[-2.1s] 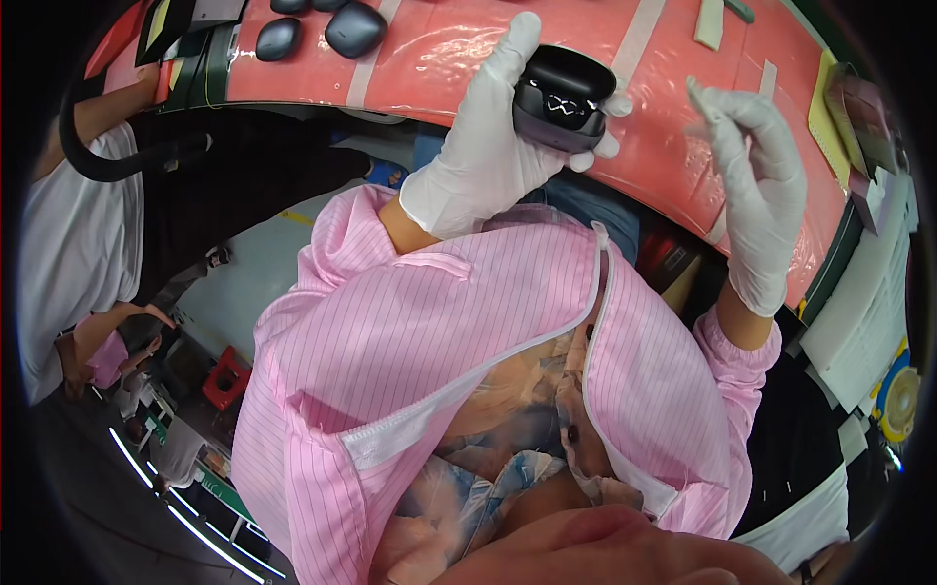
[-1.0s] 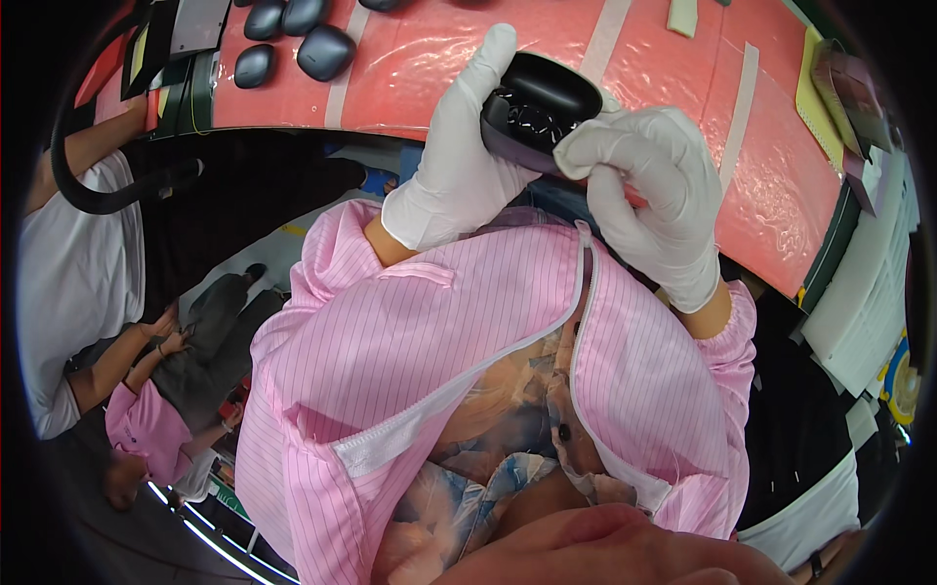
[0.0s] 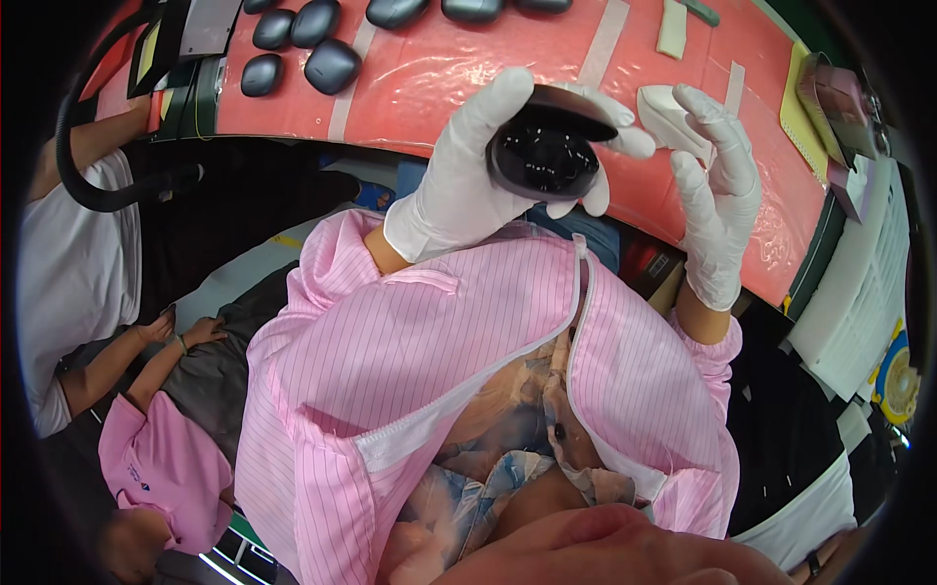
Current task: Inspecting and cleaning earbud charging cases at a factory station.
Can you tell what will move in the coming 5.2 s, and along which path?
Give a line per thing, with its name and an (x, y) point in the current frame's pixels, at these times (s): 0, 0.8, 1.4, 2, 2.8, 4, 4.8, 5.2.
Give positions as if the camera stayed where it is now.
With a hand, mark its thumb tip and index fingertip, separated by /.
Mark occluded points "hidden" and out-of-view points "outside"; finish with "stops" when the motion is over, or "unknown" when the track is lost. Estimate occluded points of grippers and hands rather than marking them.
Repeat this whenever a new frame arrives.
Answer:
dark gray earbud charging case: (549, 143) (560, 141) (581, 137) (571, 124) (586, 117) (691, 119) (690, 106) (750, 136)
white cleaning cloth: (669, 120) (693, 128) (693, 128) (658, 118) (598, 139) (652, 110) stops
left hand: (496, 49)/(614, 106) (537, 109)/(617, 119) (550, 128)/(593, 131) (521, 80)/(593, 107) (589, 170)/(578, 49) (449, 63)/(428, 13) (516, 103)/(523, 79) (504, 100)/(510, 75)
right hand: (668, 150)/(682, 103) (582, 183)/(600, 93) (581, 180)/(594, 82) (658, 133)/(660, 109) (625, 152)/(592, 125) (701, 119)/(711, 88) (695, 126)/(710, 82) (757, 160)/(780, 123)

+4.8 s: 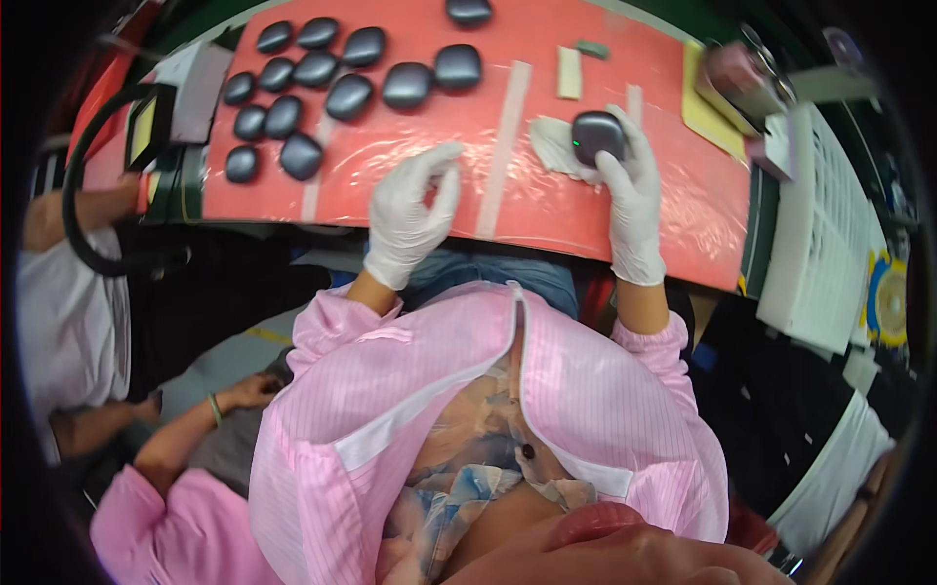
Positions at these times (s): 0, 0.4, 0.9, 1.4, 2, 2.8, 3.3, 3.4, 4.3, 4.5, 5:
dark gray earbud charging case: (597, 137) (656, 146) (743, 170) stops
dark gray earbud charging case: hidden hidden hidden hidden outside (555, 82) (549, 79) (554, 86) (322, 265) (275, 246) (228, 259)
left hand: (451, 173)/(453, 151) (442, 172)/(443, 149) (443, 163)/(446, 131) outside outside (549, 103)/(540, 76) (547, 101)/(536, 75) (549, 103)/(535, 80) (292, 262)/(368, 240) (242, 243)/(275, 229) (204, 266)/(224, 240)
right hand: (602, 153)/(610, 111) (666, 163)/(680, 123) (744, 172)/(762, 153) (598, 94)/(590, 74) (593, 81)/(590, 67) (589, 62)/(563, 52) (571, 79)/(556, 39) (585, 71)/(571, 33) (575, 145)/(567, 123) (558, 157)/(540, 136) (557, 161)/(536, 140)

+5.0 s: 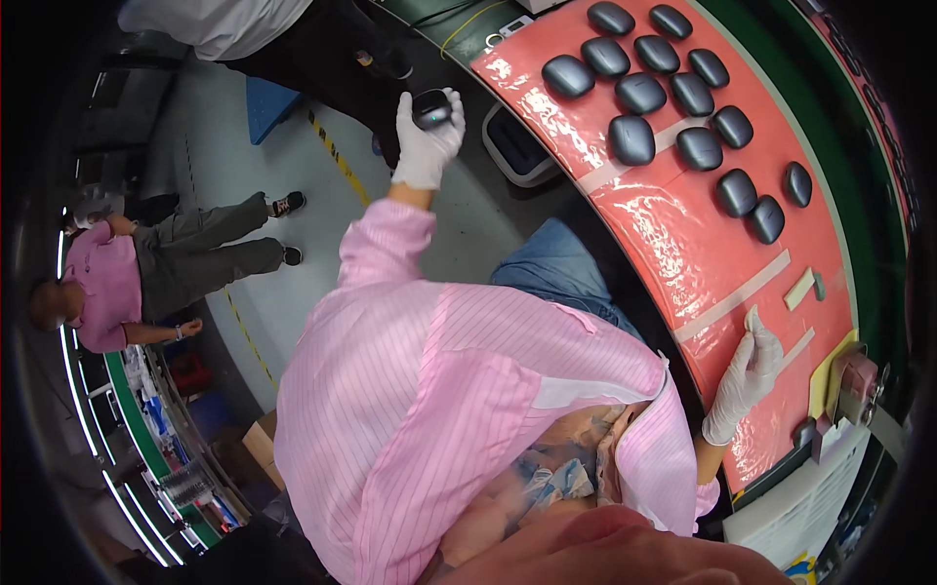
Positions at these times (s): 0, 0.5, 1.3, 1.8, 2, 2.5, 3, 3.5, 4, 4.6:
white cleaning cloth: (753, 322) (701, 269) (876, 388) (751, 315) (720, 315) (706, 295) (717, 293) (708, 315) (729, 316) (740, 320)
dark gray earbud charging case: (430, 110) (664, 245) (735, 282) (737, 310) (729, 304) (742, 292) (737, 287) (738, 295) (736, 302) (737, 310)
left hand: (404, 93)/(442, 92) (667, 177)/(710, 229) (746, 224)/(767, 276) (760, 271)/(766, 300) (751, 276)/(757, 295) (743, 273)/(755, 282) (742, 269)/(755, 275) (749, 284)/(758, 278) (725, 275)/(759, 281) (733, 270)/(761, 294)
right hand: (747, 329)/(753, 307) (707, 286)/(706, 259) (877, 402)/(882, 390) (750, 339)/(756, 315) (749, 342)/(763, 323) (706, 321)/(712, 302) (709, 319)/(725, 298) (711, 330)/(716, 317) (722, 353)/(724, 332) (739, 340)/(744, 326)

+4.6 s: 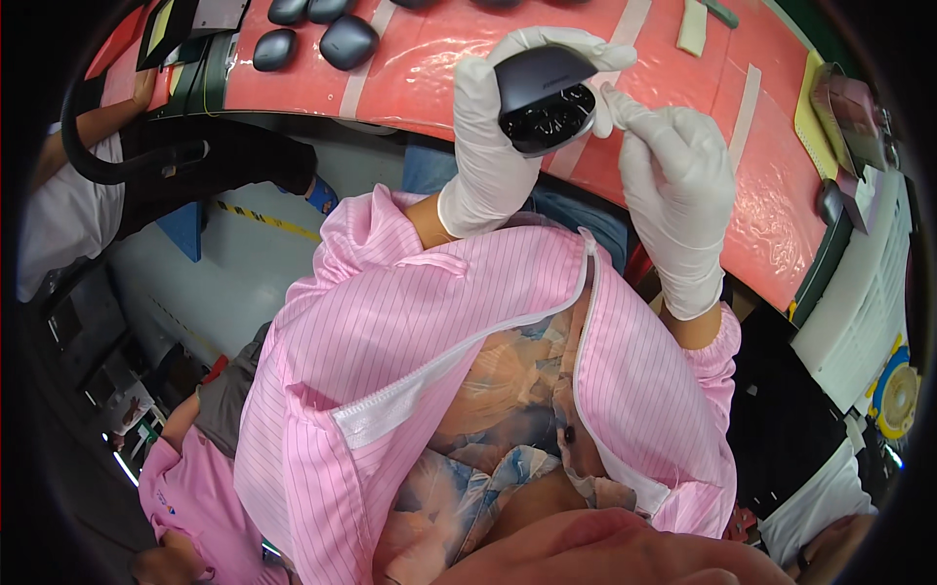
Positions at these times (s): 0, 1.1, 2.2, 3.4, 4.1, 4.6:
white cleaning cloth: (616, 107) (546, 157) (632, 109) (623, 88) (628, 102) (688, 92)
dark gray earbud charging case: (546, 99) (576, 97) (561, 106) (561, 115) (563, 109) (577, 123)
left hand: (443, 67)/(594, 55) (502, 52)/(599, 48) (489, 34)/(584, 76) (513, 35)/(619, 85) (509, 44)/(597, 92) (562, 94)/(620, 113)
right hand: (636, 132)/(621, 110) (585, 174)/(564, 148) (634, 153)/(617, 121) (645, 81)/(632, 55) (645, 114)/(627, 94) (590, 183)/(594, 84)

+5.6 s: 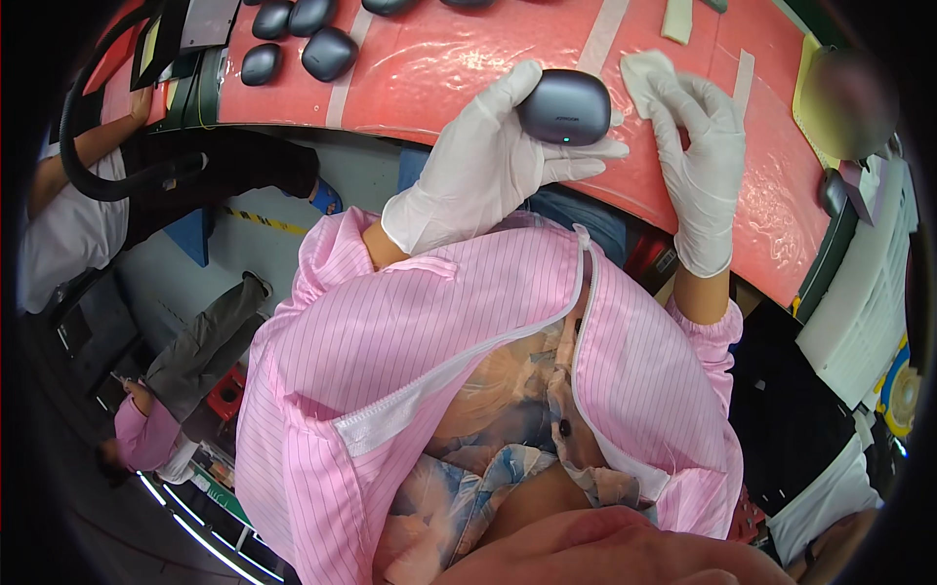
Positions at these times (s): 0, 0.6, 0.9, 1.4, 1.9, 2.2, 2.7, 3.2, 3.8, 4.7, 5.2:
white cleaning cloth: (646, 80) (560, 106) (545, 98) (666, 83) (609, 78) (651, 88) (672, 103) stops
dark gray earbud charging case: (565, 107) (561, 95) (568, 95) (569, 102) (579, 112) (580, 107) (612, 152) (709, 130) (816, 170) stops
left hand: (523, 61)/(597, 89) (517, 58)/(589, 82) (527, 64)/(590, 83) (581, 145)/(566, 36) (578, 155)/(553, 21) (590, 169)/(561, 16) (618, 191)/(614, 29) (635, 84)/(658, 58) (631, 113)/(656, 93) unknown
right hand: (663, 105)/(670, 76) (599, 121)/(574, 94) (593, 114)/(567, 90) (666, 108)/(661, 71) (630, 120)/(600, 94) (650, 118)/(637, 84) (608, 164)/(618, 111) (695, 153)/(734, 114) (812, 159)/(834, 147) (679, 16)/outside (726, 5)/outside

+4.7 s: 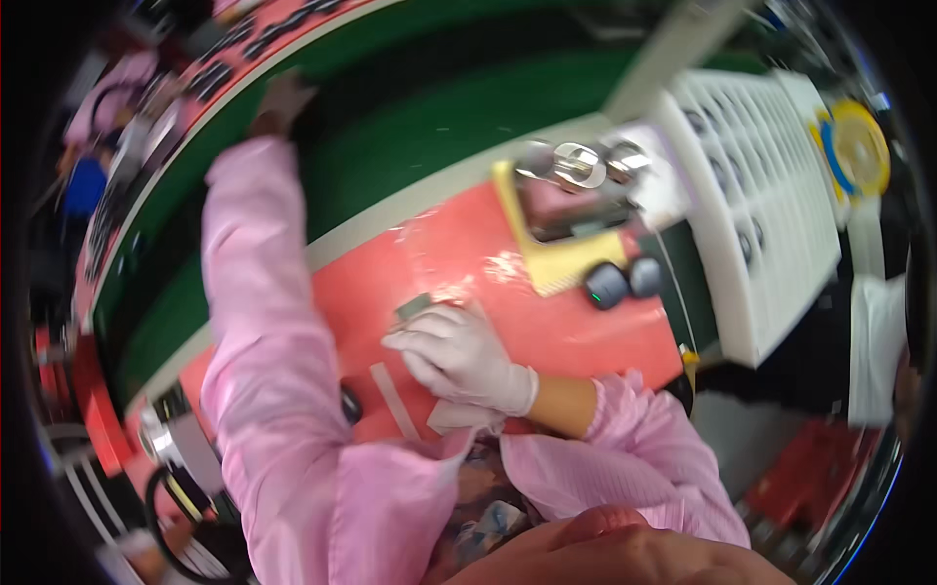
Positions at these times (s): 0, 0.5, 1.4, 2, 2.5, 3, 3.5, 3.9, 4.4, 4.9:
white cleaning cloth: (461, 418) (461, 418) (461, 418) (453, 400) (442, 427) (383, 522) (403, 504) (412, 517) (427, 519) (465, 410)
dark gray earbud charging case: hidden (351, 377) (444, 477) (299, 512) (311, 530) (371, 524) (384, 523) (389, 522) (399, 519) (396, 504)
left hand: (313, 87)/(304, 68) (321, 368)/(340, 350) (456, 496)/(433, 470) (285, 520)/(290, 504) (291, 540)/(299, 514) (327, 518)/(362, 503) (338, 516)/(375, 498) (344, 514)/(376, 499) (348, 505)/(396, 498) (343, 491)/(400, 477)
right hand: (413, 353)/(395, 343) (401, 408)/(385, 363) (450, 458)/(421, 443) (465, 406)/(441, 404) (451, 436)/(428, 432) (401, 516)/(376, 529) (418, 498)/(399, 511) (422, 507)/(406, 520) (438, 507)/(423, 524) (479, 417)/(464, 411)

